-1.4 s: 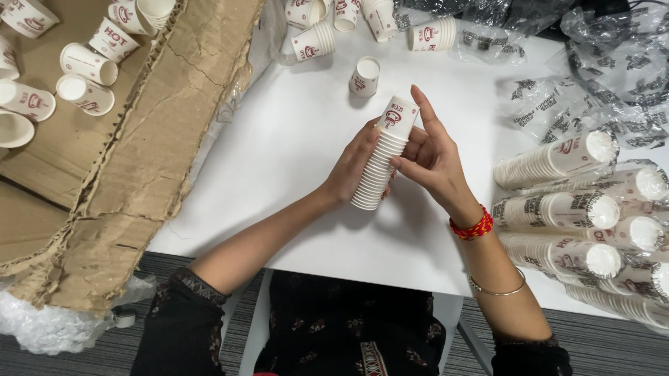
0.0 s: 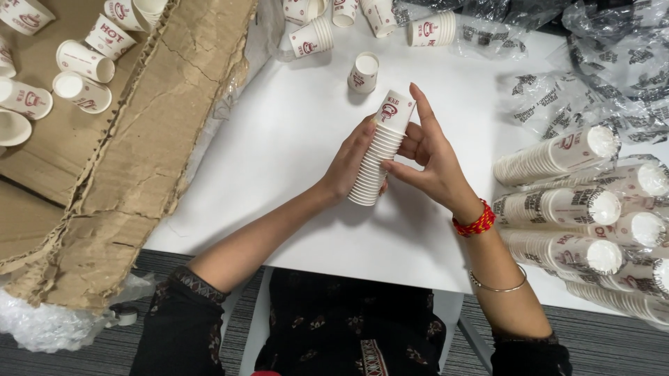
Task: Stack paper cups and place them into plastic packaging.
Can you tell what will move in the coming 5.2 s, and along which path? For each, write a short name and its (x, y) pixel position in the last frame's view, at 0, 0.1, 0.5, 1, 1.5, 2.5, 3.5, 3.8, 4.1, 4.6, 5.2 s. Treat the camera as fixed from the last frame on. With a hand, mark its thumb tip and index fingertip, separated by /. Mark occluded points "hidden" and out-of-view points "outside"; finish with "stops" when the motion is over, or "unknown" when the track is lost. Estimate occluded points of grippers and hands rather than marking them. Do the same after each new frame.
tall stack of white paper cups: (380, 148) (381, 149) (382, 146) (380, 145) (378, 142) (374, 136) (370, 132) stops
left hand: (371, 122)/(395, 117) (371, 122)/(396, 118) (369, 120)/(395, 115) (366, 118)/(392, 118) (364, 115)/(391, 117) (358, 111)/(385, 119) (356, 107)/(382, 114) (354, 106)/(381, 115) (352, 105)/(379, 117) stops
right hand: (384, 164)/(416, 84) (383, 164)/(416, 85) (381, 165)/(417, 86) (379, 168)/(416, 87) (377, 172)/(413, 88) (370, 173)/(406, 91) (367, 178)/(394, 99) (367, 179)/(392, 100) (363, 179)/(385, 102) (365, 181)/(383, 101) (363, 186)/(378, 104)

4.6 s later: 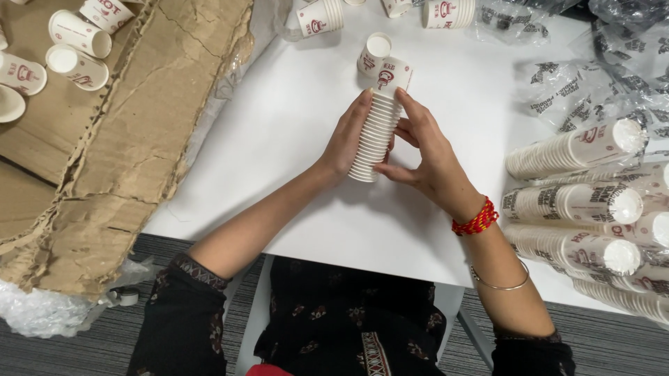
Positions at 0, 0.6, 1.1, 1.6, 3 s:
tall stack of white paper cups: (378, 120) (377, 119) (376, 119) (377, 119) (405, 144)
left hand: (363, 92)/(390, 108) (361, 91)/(388, 109) (360, 90)/(387, 110) (360, 90)/(387, 110) (414, 164)/(420, 134)
right hand: (374, 173)/(397, 89) (371, 178)/(392, 92) (368, 181)/(391, 93) (370, 183)/(390, 94) (437, 131)/(458, 108)

